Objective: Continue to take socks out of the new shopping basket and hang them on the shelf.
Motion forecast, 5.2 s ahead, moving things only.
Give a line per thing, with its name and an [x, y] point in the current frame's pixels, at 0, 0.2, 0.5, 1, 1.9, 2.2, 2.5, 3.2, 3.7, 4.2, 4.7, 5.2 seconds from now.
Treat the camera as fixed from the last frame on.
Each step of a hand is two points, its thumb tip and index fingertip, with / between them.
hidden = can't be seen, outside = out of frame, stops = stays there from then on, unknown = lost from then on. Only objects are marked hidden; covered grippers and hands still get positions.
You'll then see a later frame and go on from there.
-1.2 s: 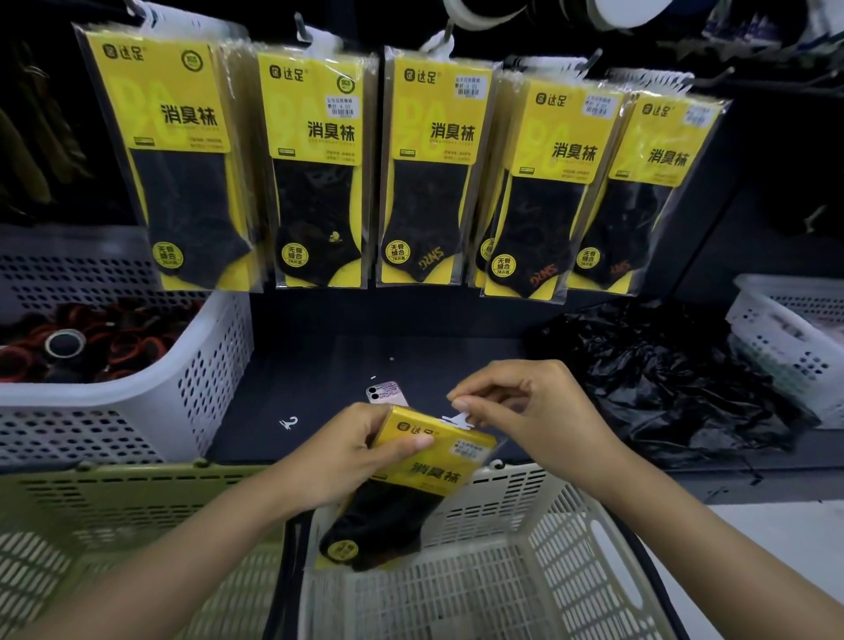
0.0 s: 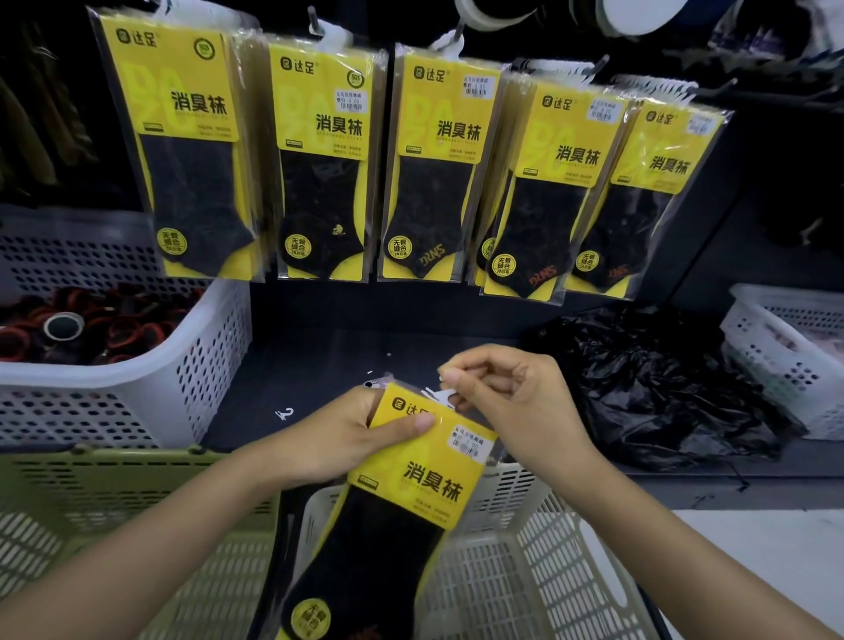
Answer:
yellow pack of black socks: [382, 528] [387, 499] [395, 488] [597, 317] [647, 215] [648, 208] [649, 209] [553, 204] stops
left hand: [428, 414]/[447, 426] [419, 404]/[440, 415] [427, 390]/[447, 401] [611, 203]/[610, 190] [677, 147]/[612, 118] [682, 123]/[630, 86] [675, 128]/[631, 87] [570, 108]/[513, 77] [554, 113]/[506, 96] [535, 94]/[506, 48] [430, 100]/[384, 59] [431, 83]/[397, 69]
right hand: [442, 373]/[440, 375] [447, 373]/[444, 373] [462, 357]/[455, 350] [677, 203]/[648, 207] [690, 124]/[706, 126] [692, 123]/[683, 117] [694, 124]/[684, 114] [619, 128]/[625, 114] [600, 109]/[599, 109] [619, 105]/[636, 84] [502, 115]/[521, 79] [474, 78]/[498, 68]

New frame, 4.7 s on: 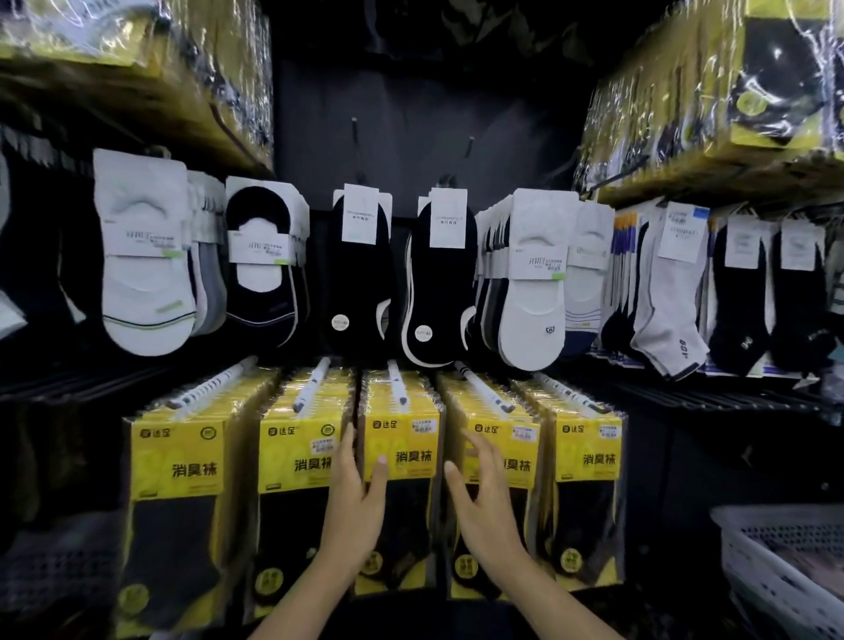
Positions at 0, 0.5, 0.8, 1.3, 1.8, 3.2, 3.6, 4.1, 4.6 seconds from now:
left hand: [386, 450]/[350, 415] [385, 442]/[361, 415] [386, 445]/[356, 411] [390, 457]/[351, 412] [277, 473]/[245, 443] [276, 463]/[248, 433] [140, 439]/[120, 404] [163, 430]/[164, 407] [157, 446]/[160, 413]
right hand: [443, 458]/[455, 424] [419, 428]/[439, 403] [418, 435]/[439, 408] [419, 430]/[443, 391] [337, 470]/[365, 436] [301, 456]/[328, 428] [243, 447]/[283, 390] [187, 440]/[257, 416] [192, 449]/[244, 416]

